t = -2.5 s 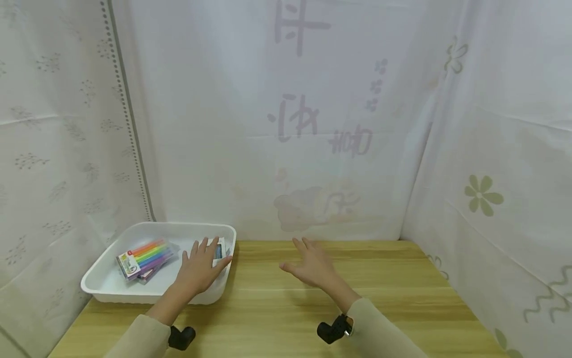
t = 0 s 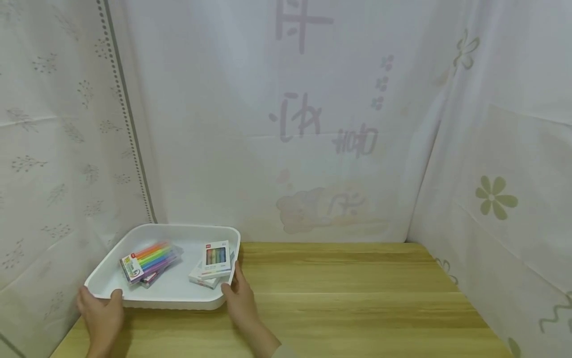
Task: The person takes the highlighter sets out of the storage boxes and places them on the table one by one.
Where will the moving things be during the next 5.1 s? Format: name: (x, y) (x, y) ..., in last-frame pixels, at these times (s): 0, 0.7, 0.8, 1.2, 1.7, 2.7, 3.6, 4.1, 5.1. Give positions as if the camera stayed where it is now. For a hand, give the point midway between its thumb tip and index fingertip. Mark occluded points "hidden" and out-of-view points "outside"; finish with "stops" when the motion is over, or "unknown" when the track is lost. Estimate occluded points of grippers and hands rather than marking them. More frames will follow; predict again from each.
white plastic storage tray: (164, 266) (175, 268) (177, 268) (176, 268) (188, 268) (212, 270) (230, 273) (230, 273) (248, 271)
white highlighter box with colorful front: (215, 257) (226, 260) (228, 260) (227, 260) (237, 261) (259, 263) (274, 263) (273, 263) (288, 260)
white highlighter box with pale blue panel: (202, 277) (211, 280) (213, 280) (212, 280) (221, 281) (245, 282) (262, 283) (260, 283) (278, 279)
left hand: (103, 292) (112, 293) (115, 293) (116, 292) (127, 291) (150, 286) (162, 278) (168, 275) (189, 274)
right hand: (240, 271) (250, 275) (252, 276) (253, 276) (263, 279) (287, 280) (307, 282) (307, 281) (325, 279)

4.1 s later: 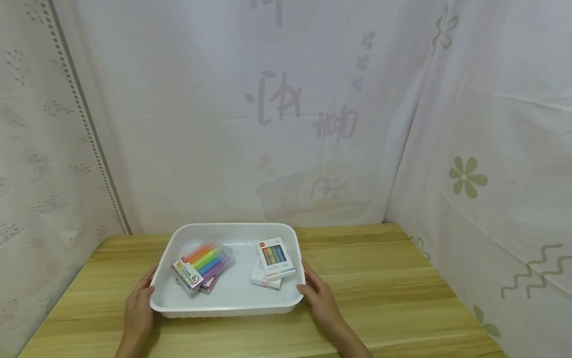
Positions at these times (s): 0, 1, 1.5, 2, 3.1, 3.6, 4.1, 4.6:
white plastic storage tray: (230, 270) (249, 266) (259, 263) (265, 262) stops
white highlighter box with colorful front: (275, 257) (291, 253) (299, 252) (303, 249) (303, 245) stops
white highlighter box with pale blue panel: (264, 278) (282, 273) (290, 271) (296, 270) (295, 264) stops
left hand: (161, 275) (185, 273) (196, 271) (203, 267) (207, 256) stops
right hand: (310, 273) (327, 269) (336, 266) (342, 263) (340, 257) (342, 241) (325, 236) (311, 240)

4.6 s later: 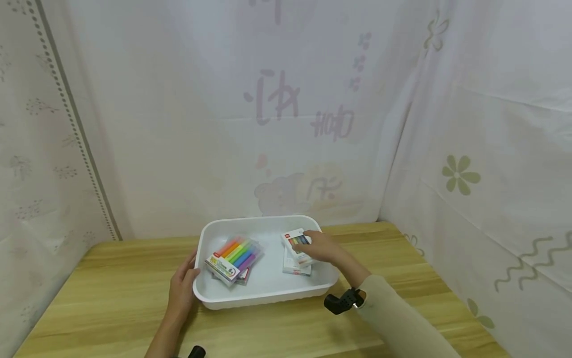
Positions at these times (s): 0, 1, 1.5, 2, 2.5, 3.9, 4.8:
white highlighter box with colorful front: (300, 245) (298, 245) (297, 244) (296, 245) (295, 245) (320, 235) (339, 236)
right hand: (310, 240) (308, 246) (306, 251) (305, 246) (305, 241) (334, 227) (354, 229)

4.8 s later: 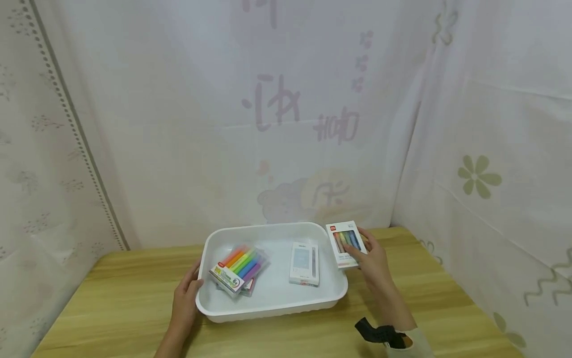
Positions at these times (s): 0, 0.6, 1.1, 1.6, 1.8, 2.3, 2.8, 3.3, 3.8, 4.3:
white highlighter box with colorful front: (347, 243) (355, 246) (353, 252) (351, 256) (350, 257) stops
right hand: (363, 235) (375, 239) (375, 248) (372, 252) (371, 252) (366, 254) (366, 257) stops

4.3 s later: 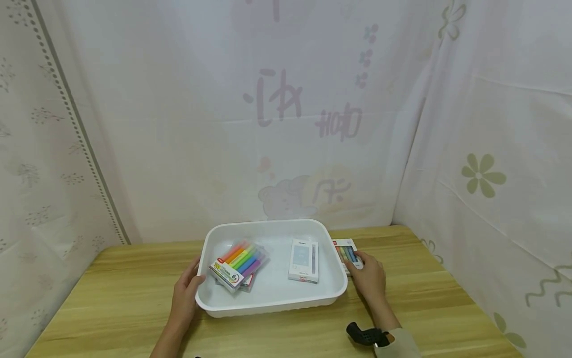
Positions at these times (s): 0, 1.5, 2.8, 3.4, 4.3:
right hand: (363, 258) (355, 243) (320, 242) (318, 255) (318, 259)

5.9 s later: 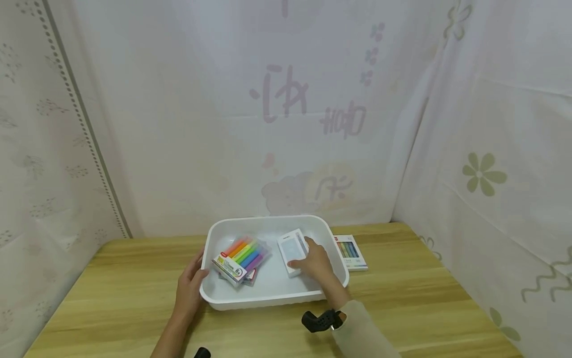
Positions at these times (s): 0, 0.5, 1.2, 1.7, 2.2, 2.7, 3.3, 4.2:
white highlighter box with pale blue panel: (295, 252) (294, 249) (314, 239) (336, 233) (353, 231) (369, 233) (377, 242) (378, 251)
right hand: (308, 251) (310, 244) (333, 238) (356, 232) (373, 230) (389, 234) (398, 243) (399, 252)

